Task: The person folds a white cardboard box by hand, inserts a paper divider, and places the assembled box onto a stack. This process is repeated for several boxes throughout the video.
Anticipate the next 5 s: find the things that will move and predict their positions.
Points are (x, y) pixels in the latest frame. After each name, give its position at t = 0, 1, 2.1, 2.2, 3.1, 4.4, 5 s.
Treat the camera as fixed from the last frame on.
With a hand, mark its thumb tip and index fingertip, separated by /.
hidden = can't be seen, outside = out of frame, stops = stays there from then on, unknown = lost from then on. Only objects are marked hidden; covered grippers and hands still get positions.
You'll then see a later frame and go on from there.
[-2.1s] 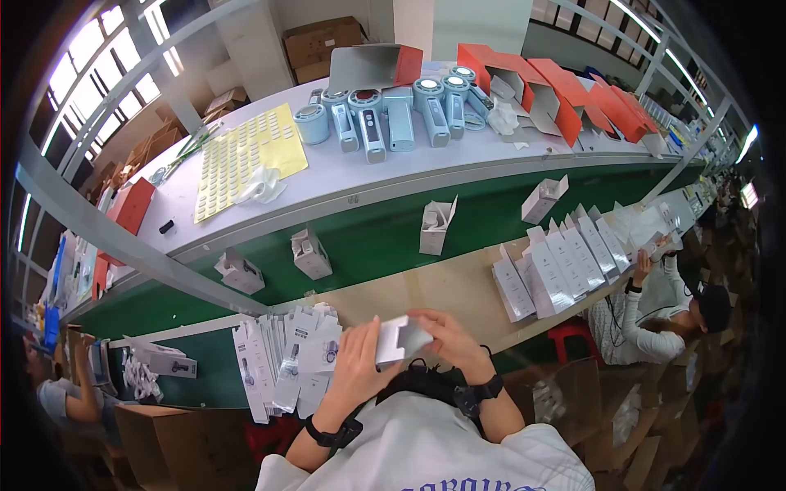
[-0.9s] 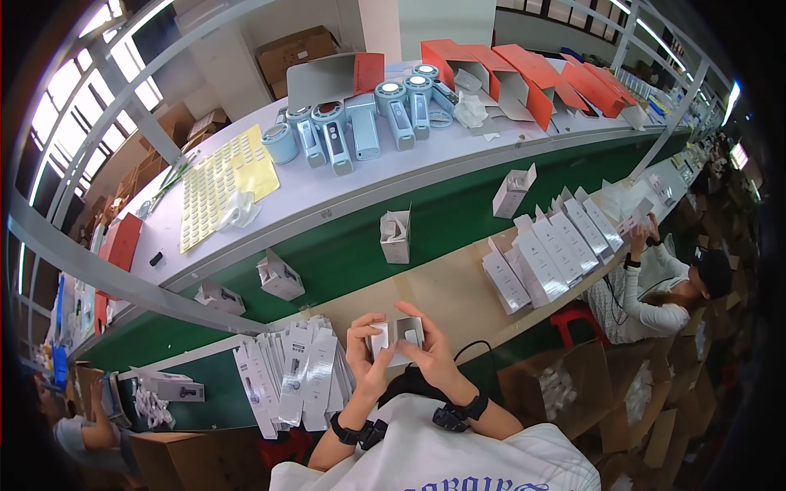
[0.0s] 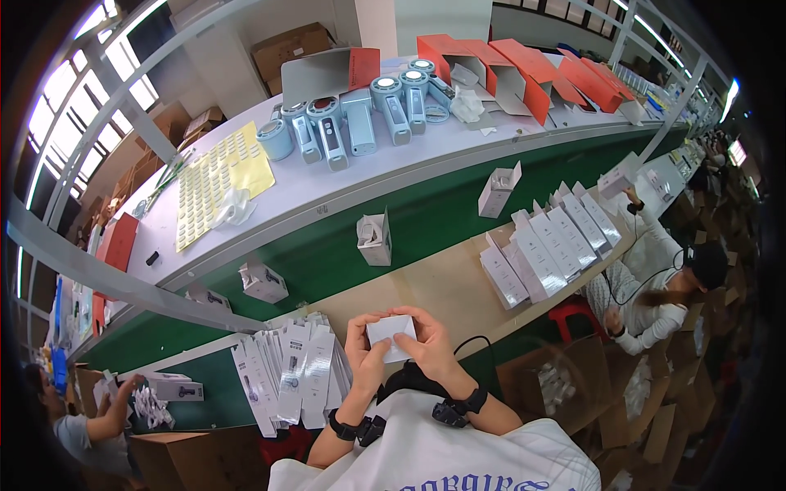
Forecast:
white cardboard box: (391, 338) (490, 262) (509, 266) stops
white cardboard box: hidden (319, 354) (331, 355) (335, 349) (368, 375) (378, 351) (369, 356)
left hand: (386, 343)/(379, 324) (338, 365)/(303, 345) (356, 369)/(314, 342) (358, 371)/(316, 339) (378, 413)/(359, 355) (369, 363)/(355, 329) (358, 363)/(352, 342)
right hand: (397, 336)/(394, 313) (491, 300)/(496, 279) (389, 349)/(385, 339) (389, 343)/(385, 334) (393, 380)/(382, 368) (387, 356)/(391, 319) (382, 345)/(374, 319)

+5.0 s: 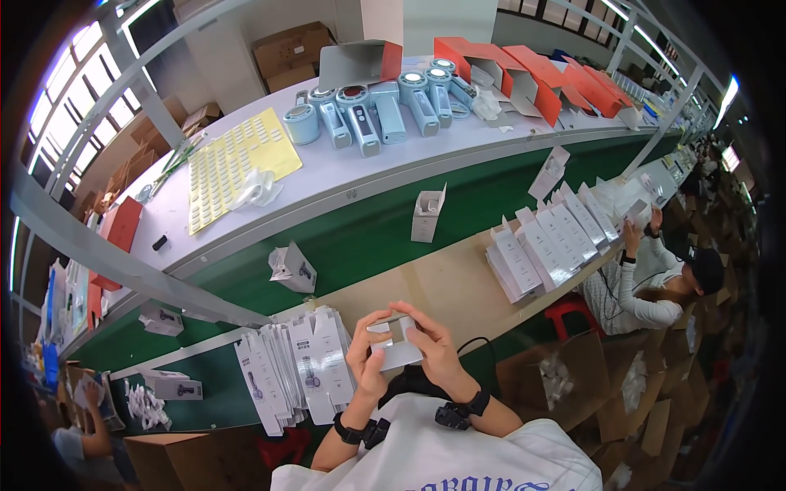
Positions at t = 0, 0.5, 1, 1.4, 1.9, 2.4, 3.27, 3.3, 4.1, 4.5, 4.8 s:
white cardboard box: (395, 342) (398, 338) (404, 331) (408, 328) (426, 323) (435, 311) (431, 318) (432, 318) (431, 317) (407, 319) (383, 337)
left hand: (384, 350)/(380, 328) (393, 340)/(389, 318) (402, 331)/(392, 309) (411, 327)/(401, 304) (430, 353)/(420, 297) (448, 346)/(424, 288) (445, 352)/(436, 321) (445, 352)/(437, 319) (419, 332)/(416, 308) (418, 334)/(418, 309) (390, 344)/(373, 318)
right hand: (409, 331)/(399, 305) (406, 334)/(403, 314) (410, 326)/(409, 308) (416, 314)/(409, 301) (429, 309)/(425, 288) (457, 305)/(444, 302) (445, 303)/(436, 288) (446, 302)/(435, 286) (428, 315)/(429, 294) (419, 323)/(412, 310) (424, 324)/(420, 316)

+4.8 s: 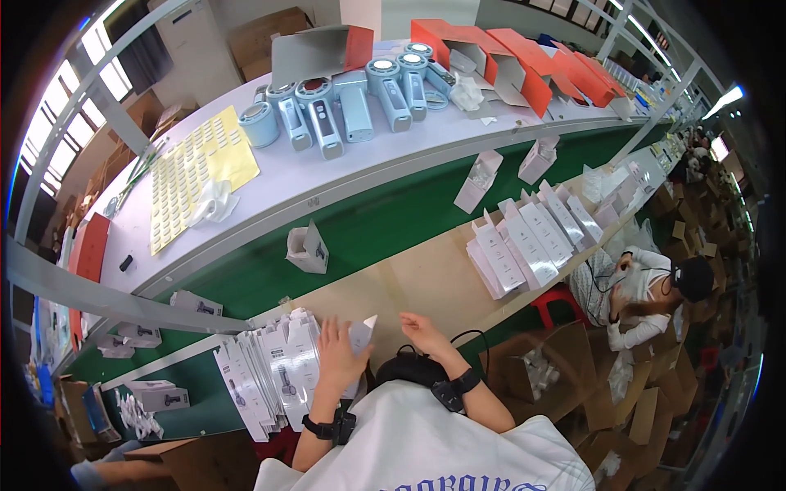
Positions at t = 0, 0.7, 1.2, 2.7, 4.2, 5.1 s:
white cardboard box: (360, 342) (361, 352) (365, 339) (376, 338) (382, 347) (377, 350)
left hand: (367, 349)/(349, 323) (334, 366)/(333, 353) (337, 351)/(325, 339) (373, 360)/(364, 328) (388, 362)/(362, 329) (385, 369)/(358, 325)
right hand: (403, 325)/(399, 316) (372, 371)/(341, 342) (381, 363)/(372, 315) (390, 334)/(376, 306) (388, 336)/(376, 318) (376, 338)/(374, 327)

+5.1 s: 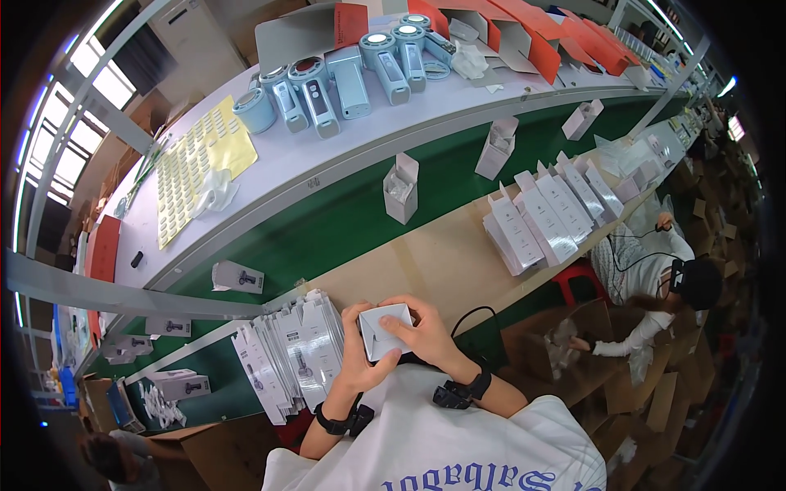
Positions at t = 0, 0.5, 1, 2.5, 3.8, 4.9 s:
white cardboard box: (386, 331) (388, 330) (389, 328) (387, 318) (527, 220) (536, 214)
white cardboard box: hidden hidden hidden hidden (319, 338) (385, 318)
left hand: (395, 352)/(366, 306) (396, 353)/(366, 305) (399, 353)/(366, 305) (422, 366)/(396, 333) (338, 351)/(297, 343) (405, 355)/(367, 292)
right hand: (384, 320)/(383, 308) (385, 318)/(385, 306) (384, 318)/(388, 303) (414, 302)/(395, 297) (499, 251)/(504, 245) (406, 317)/(394, 304)

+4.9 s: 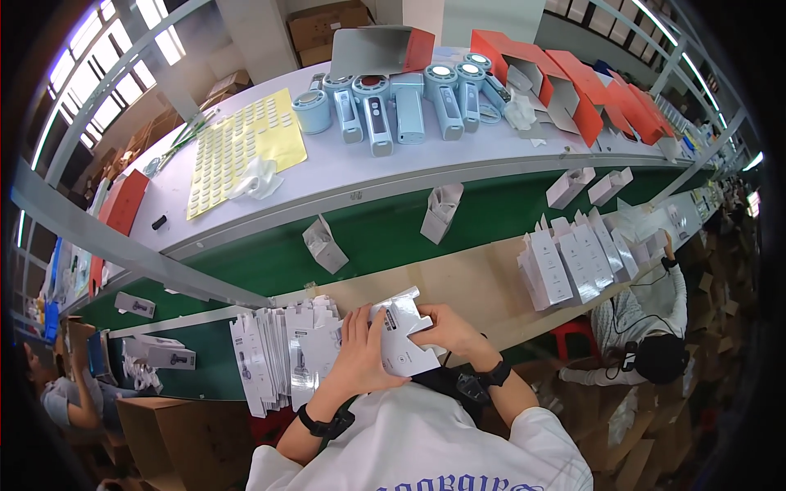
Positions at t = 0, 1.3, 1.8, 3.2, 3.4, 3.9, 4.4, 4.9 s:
white cardboard box: (387, 338) (406, 328) (392, 328) stops
left hand: (403, 376)/(381, 310) (397, 360)/(388, 321) (385, 337)/(363, 311) (385, 334)/(380, 318) (387, 332)/(382, 319) (384, 323)/(383, 315) (373, 329)/(381, 318) (396, 331)/(388, 312)
right hand: (412, 341)/(402, 326) (416, 341)/(424, 287) (407, 333)/(410, 289) (399, 333)/(399, 307) (399, 333)/(398, 309) (399, 332)/(398, 307) (415, 312)/(397, 298) (416, 314)/(405, 296)

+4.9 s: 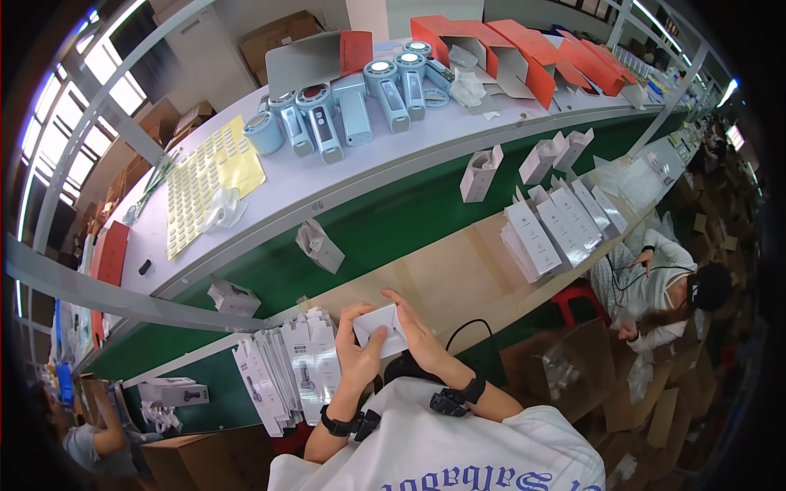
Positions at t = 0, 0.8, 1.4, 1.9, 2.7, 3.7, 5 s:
white cardboard box: (379, 331) (375, 329) (377, 299) (493, 262) (510, 268) stops
white cardboard box: hidden hidden (315, 354) (315, 354) (376, 323) (368, 301) (386, 325)
left hand: (383, 329)/(371, 312) (371, 330)/(377, 316) (378, 347)/(352, 324) (341, 370)/(299, 355) (392, 366)/(352, 307) (384, 337)/(342, 305) (371, 326)/(375, 310)
right hand: (400, 310)/(387, 293) (391, 330)/(386, 300) (417, 310)/(415, 283) (501, 290)/(507, 283) (400, 321)/(386, 311) (403, 312)/(385, 298) (396, 319)/(387, 296)

